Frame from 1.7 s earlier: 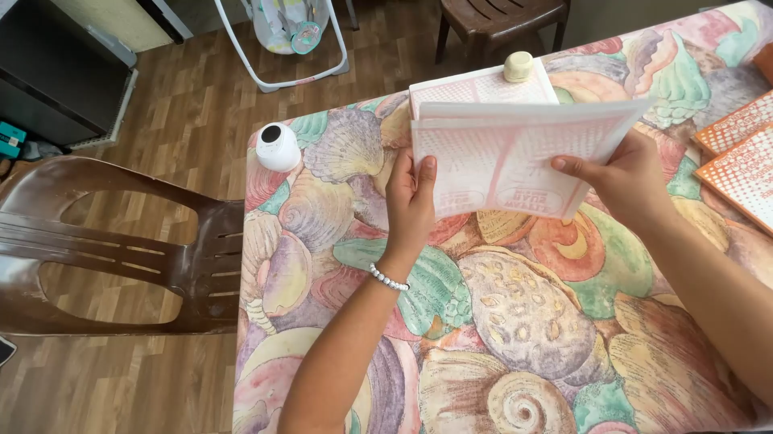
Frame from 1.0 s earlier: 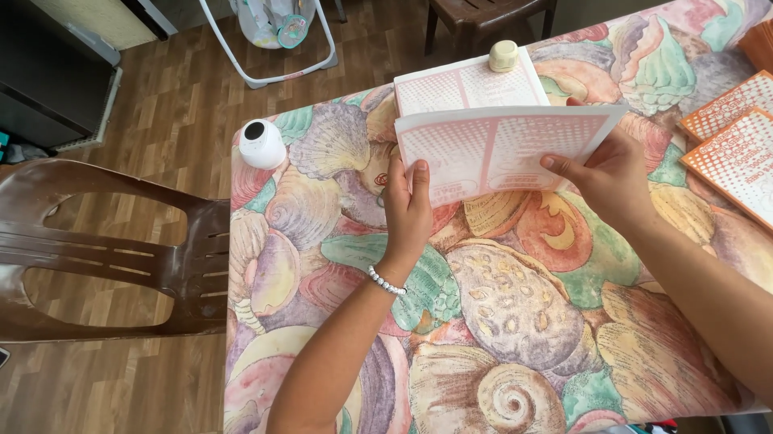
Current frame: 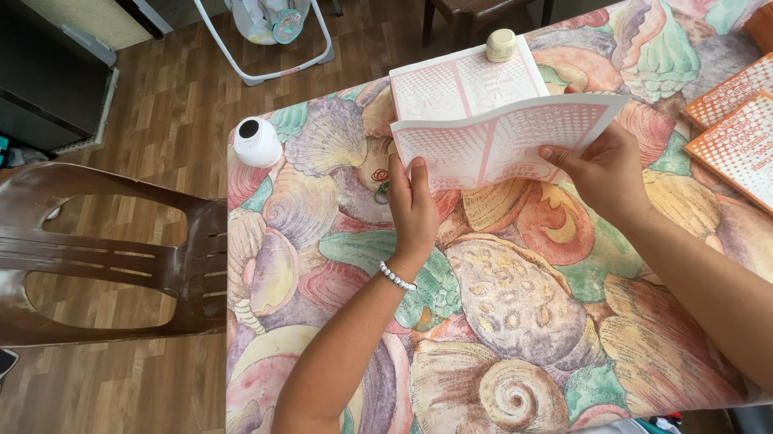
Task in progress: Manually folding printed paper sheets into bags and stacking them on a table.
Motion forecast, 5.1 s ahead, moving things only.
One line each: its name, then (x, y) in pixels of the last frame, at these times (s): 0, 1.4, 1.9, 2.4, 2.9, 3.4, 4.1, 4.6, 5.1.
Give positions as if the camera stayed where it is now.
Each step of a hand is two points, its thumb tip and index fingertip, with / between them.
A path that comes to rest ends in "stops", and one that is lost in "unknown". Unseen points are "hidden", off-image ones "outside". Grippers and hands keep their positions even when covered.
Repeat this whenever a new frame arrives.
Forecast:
orange and white printed paper sheet: (499, 145) (476, 171) (520, 260) stops
left hand: (416, 160)/(421, 149) (421, 176)/(427, 184) (409, 204)/(416, 193) (431, 218)/(434, 213) (428, 218)/(432, 217) (430, 223)/(438, 222) (434, 223)/(432, 226) (418, 228)/(415, 232) (442, 238)/(450, 216)
right hand: (545, 150)/(557, 112) (476, 115)/(490, 126) (485, 205)/(479, 199) (479, 207)/(474, 203) (490, 202)/(486, 202) (488, 215)/(488, 212) (488, 219)/(470, 217) (489, 219)/(466, 217) (502, 210)/(493, 211)

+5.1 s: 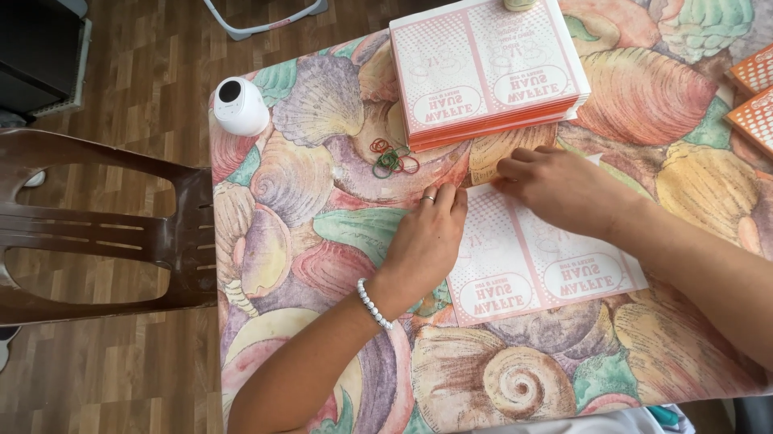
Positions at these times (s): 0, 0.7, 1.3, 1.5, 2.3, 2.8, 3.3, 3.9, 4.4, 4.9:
orange and white printed paper sheet: (529, 244) (530, 243) (525, 243) (528, 241) (529, 243) (527, 244) (531, 244) (532, 239) (622, 179) (584, 175)
left hand: (448, 217)/(458, 192) (446, 214)/(474, 186) (471, 212)/(479, 208) (476, 208)/(484, 207) (483, 205)/(510, 178) (446, 221)/(468, 190) (449, 221)/(472, 193) (533, 209)/(519, 171) (533, 191)/(534, 176) (503, 196)/(507, 172)
right hand: (516, 186)/(505, 187) (545, 187)/(525, 183) (580, 176)/(555, 174) (581, 174)/(555, 170) (628, 167)/(597, 158) (616, 175)/(588, 165) (563, 183)/(539, 185) (605, 163)/(580, 131) (697, 79)/(653, 79) (670, 114)/(718, 53)

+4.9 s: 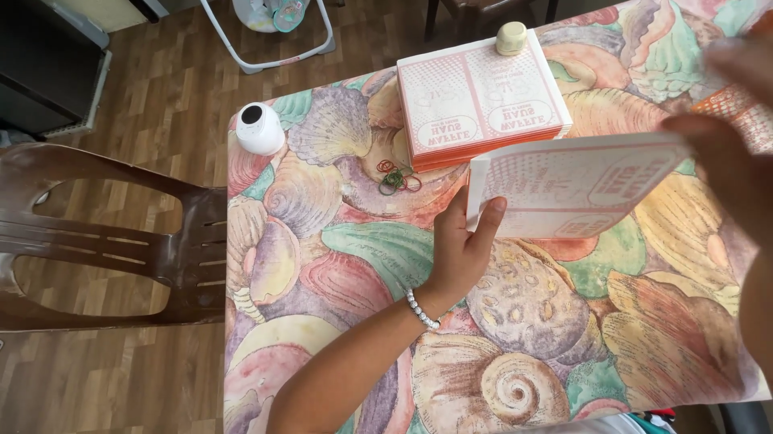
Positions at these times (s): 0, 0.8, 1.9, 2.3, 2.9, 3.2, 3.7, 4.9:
orange and white printed paper sheet: (568, 187) (550, 284) (522, 277) stops
left hand: (499, 204)/(502, 186) (430, 230)/(437, 211) (451, 251)/(437, 215) (454, 250)/(443, 222) (454, 250)/(440, 225) (453, 250)/(439, 228) (452, 250)/(435, 224) (451, 252)/(456, 219)
right hand: (632, 134)/(663, 87) (471, 194)/(465, 192) (449, 220)/(448, 217) (466, 223)/(468, 225) (475, 222)/(475, 229) (473, 221)/(473, 229) (469, 226)/(468, 229) (512, 224)/(497, 218)

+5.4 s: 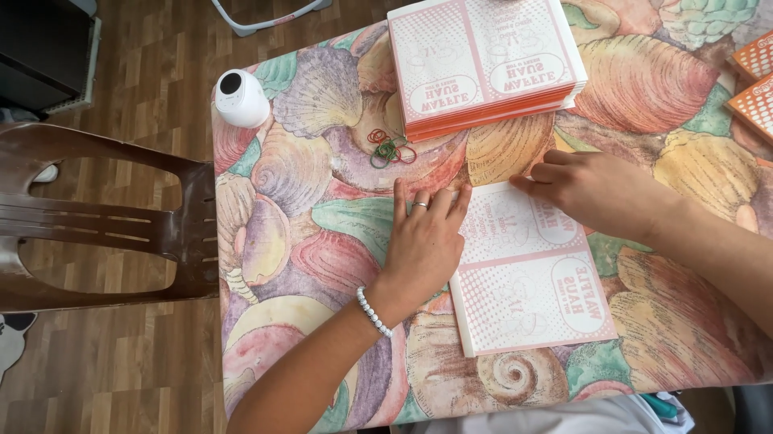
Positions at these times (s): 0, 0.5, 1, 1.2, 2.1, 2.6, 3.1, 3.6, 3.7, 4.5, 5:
orange and white printed paper sheet: (522, 257) (524, 256) (524, 256) (524, 256) (522, 256) (531, 246) (580, 167) (578, 214) (574, 211) (536, 224) (577, 225)
left hand: (454, 231)/(470, 187) (452, 219)/(475, 186) (456, 217)/(482, 186) (470, 218)/(483, 188) (471, 209)/(500, 186) (489, 202)/(479, 194) (481, 180)/(485, 168) (477, 182)/(483, 170) (473, 173)/(472, 154) (520, 220)/(499, 166) (521, 239)/(513, 208)
right hand: (556, 190)/(515, 182) (549, 191)/(503, 182) (547, 191)/(511, 183) (548, 193)/(529, 185) (588, 186)/(583, 191) (602, 208)/(563, 140) (603, 166)/(606, 151) (621, 186)/(600, 176) (621, 187)/(603, 177) (539, 229)/(534, 156) (590, 229)/(590, 191)

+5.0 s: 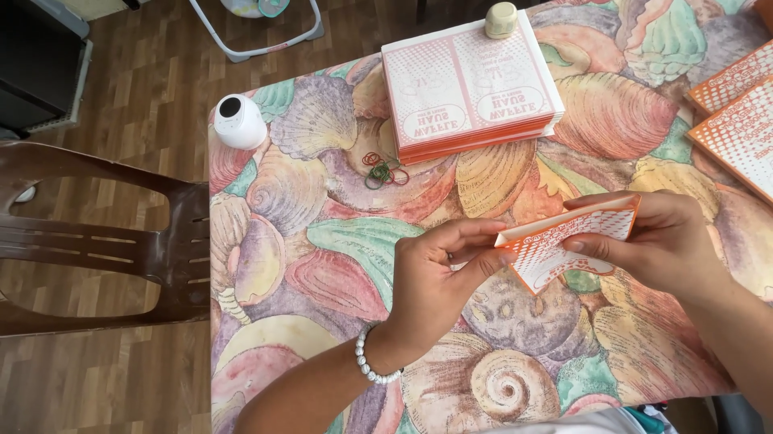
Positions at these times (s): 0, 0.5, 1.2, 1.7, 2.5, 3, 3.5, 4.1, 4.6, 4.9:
orange and white printed paper sheet: (562, 245) (554, 250) (555, 251) (541, 266) (554, 262) (552, 268) (524, 234) (522, 214) (531, 215) (530, 214)
left hand: (512, 258)/(504, 229) (500, 245)/(493, 217) (501, 244)/(495, 232) (504, 257)/(501, 249) (502, 260)/(497, 252) (506, 263)/(500, 262) (465, 210)/(461, 198) (456, 210)/(453, 212) (487, 244)/(492, 202) (484, 244)/(490, 200)
right hand: (574, 249)/(572, 213) (562, 254)/(559, 224) (565, 260)/(557, 226) (595, 268)/(603, 250) (600, 262)/(598, 227) (614, 258)/(610, 244) (507, 182)/(514, 149) (481, 247)/(494, 248) (502, 263)/(503, 254) (535, 259)/(534, 251)

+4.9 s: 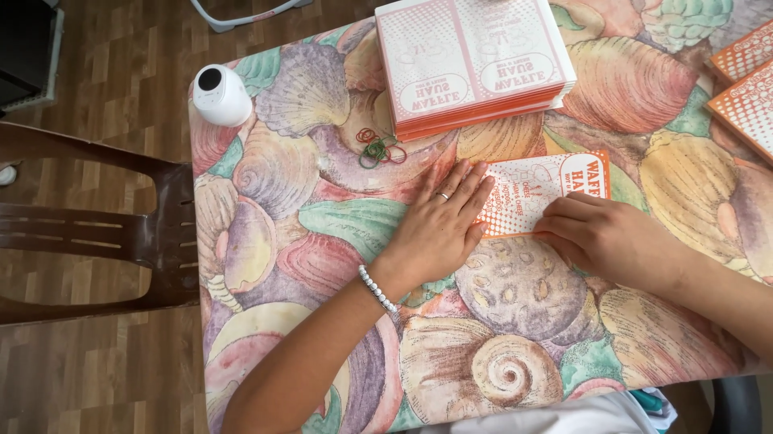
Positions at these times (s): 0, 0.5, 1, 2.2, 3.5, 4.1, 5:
left hand: (485, 226)/(492, 179) (488, 228)/(496, 180) (491, 231)/(499, 180) (474, 235)/(485, 186) (474, 232)/(486, 186) (475, 235)/(489, 182) (482, 177)/(471, 171)
right hand: (539, 242)/(537, 233) (571, 243)/(560, 230) (560, 227)/(544, 194) (560, 258)/(553, 242) (593, 265)/(543, 236) (536, 196)/(509, 171) (580, 178)/(572, 171)

